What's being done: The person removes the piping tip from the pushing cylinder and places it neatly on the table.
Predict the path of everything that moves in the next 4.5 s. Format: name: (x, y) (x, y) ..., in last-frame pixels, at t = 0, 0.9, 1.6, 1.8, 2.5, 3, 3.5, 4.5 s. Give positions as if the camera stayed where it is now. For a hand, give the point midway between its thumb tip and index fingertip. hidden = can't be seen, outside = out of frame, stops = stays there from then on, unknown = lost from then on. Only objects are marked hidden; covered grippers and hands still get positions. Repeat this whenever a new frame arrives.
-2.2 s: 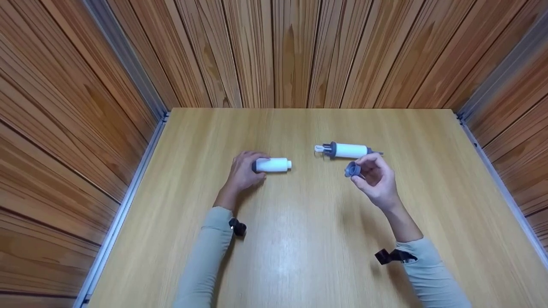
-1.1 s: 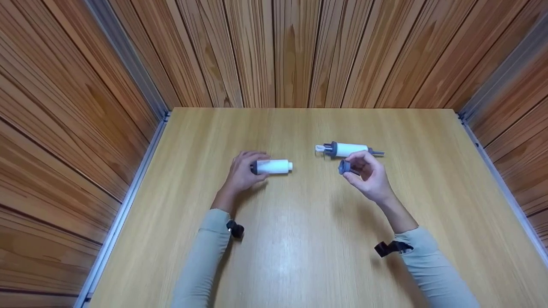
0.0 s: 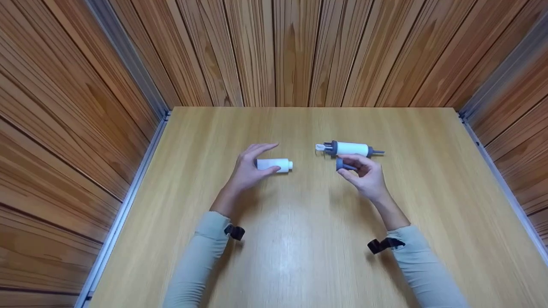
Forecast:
gray coupler ring: (340, 165) (327, 166) (321, 163) (319, 164) (317, 165) (317, 164) (312, 162) (310, 162)
short gray piping tip: (349, 168) (337, 169) (331, 167) (329, 167) (326, 168) (326, 168) (321, 164) (320, 164)
left hand: (282, 156) (303, 161) (316, 164) (317, 164) (318, 165) (318, 165) (314, 162) (312, 163)
right hand: (344, 165) (332, 166) (327, 164) (325, 164) (321, 165) (321, 164) (325, 162) (329, 167)

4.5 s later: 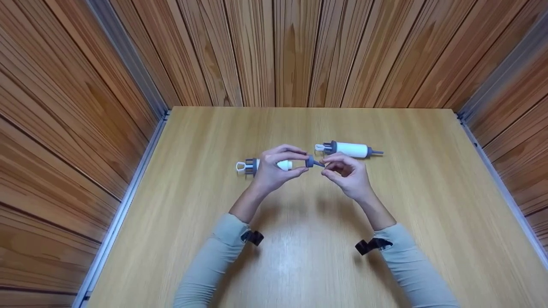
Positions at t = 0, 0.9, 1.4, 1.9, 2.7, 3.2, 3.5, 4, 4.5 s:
gray coupler ring: (309, 162) (311, 163) (313, 164) (315, 164) (316, 163) (315, 163) (314, 160) (320, 161) (321, 161)
short gray piping tip: (319, 163) (322, 163) (323, 163) (320, 164) (308, 164) (308, 164) (307, 161) (311, 162) (313, 162)

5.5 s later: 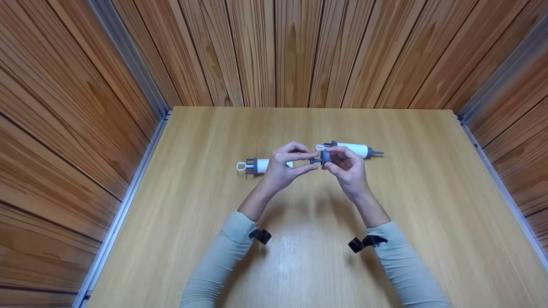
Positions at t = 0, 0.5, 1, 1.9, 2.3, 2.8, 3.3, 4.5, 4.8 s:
gray coupler ring: (325, 157) (327, 157) (340, 156) (370, 153) (373, 152) (372, 153) (373, 158) (370, 170) (370, 171)
short gray piping tip: (315, 161) (316, 160) (318, 159) (335, 153) (341, 150) (341, 153) (337, 159) (329, 168) (328, 168)
left hand: (321, 162) (319, 161) (317, 162) (335, 155) (341, 153) (342, 154) (338, 159) (330, 167) (329, 167)
right hand: (330, 157) (332, 157) (344, 156) (374, 155) (378, 154) (378, 154) (378, 159) (375, 170) (375, 171)

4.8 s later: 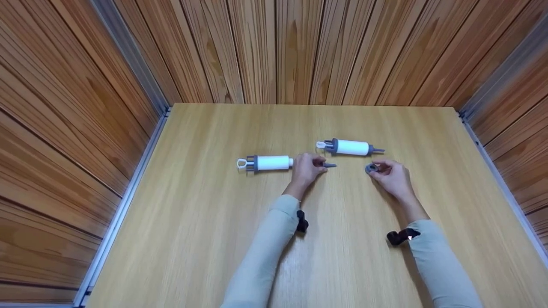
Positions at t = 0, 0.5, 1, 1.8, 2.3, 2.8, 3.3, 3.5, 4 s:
white piping cylinder with long gray nozzle: (350, 147) (350, 147) (350, 147) (350, 147) (350, 147) (351, 149) (345, 147) (340, 147) (336, 146)
left hand: (330, 165) (330, 165) (333, 160) (344, 146) (350, 153) (349, 155) (343, 151) (338, 149) (332, 149)
right hand: (375, 168) (375, 169) (375, 169) (375, 168) (378, 167) (384, 163) (384, 160) stops

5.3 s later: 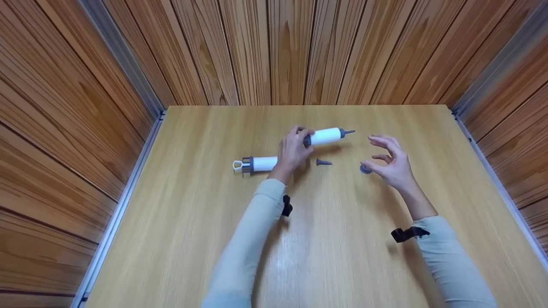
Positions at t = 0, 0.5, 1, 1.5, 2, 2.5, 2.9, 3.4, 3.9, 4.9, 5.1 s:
white piping cylinder with long gray nozzle: (322, 137) (317, 137) (314, 140) (309, 140) (307, 143) (305, 146) (305, 145) (306, 148) (307, 150) (304, 158) (305, 161)
left hand: (317, 140) (311, 141) (308, 143) (303, 142) (300, 147) (296, 150) (296, 149) (297, 152) (298, 154) (311, 162) (312, 164)
right hand: (370, 151) (369, 150) (365, 150) (358, 147) (353, 146) (347, 147) (344, 149) (340, 150) (339, 152) (332, 156) (332, 158)

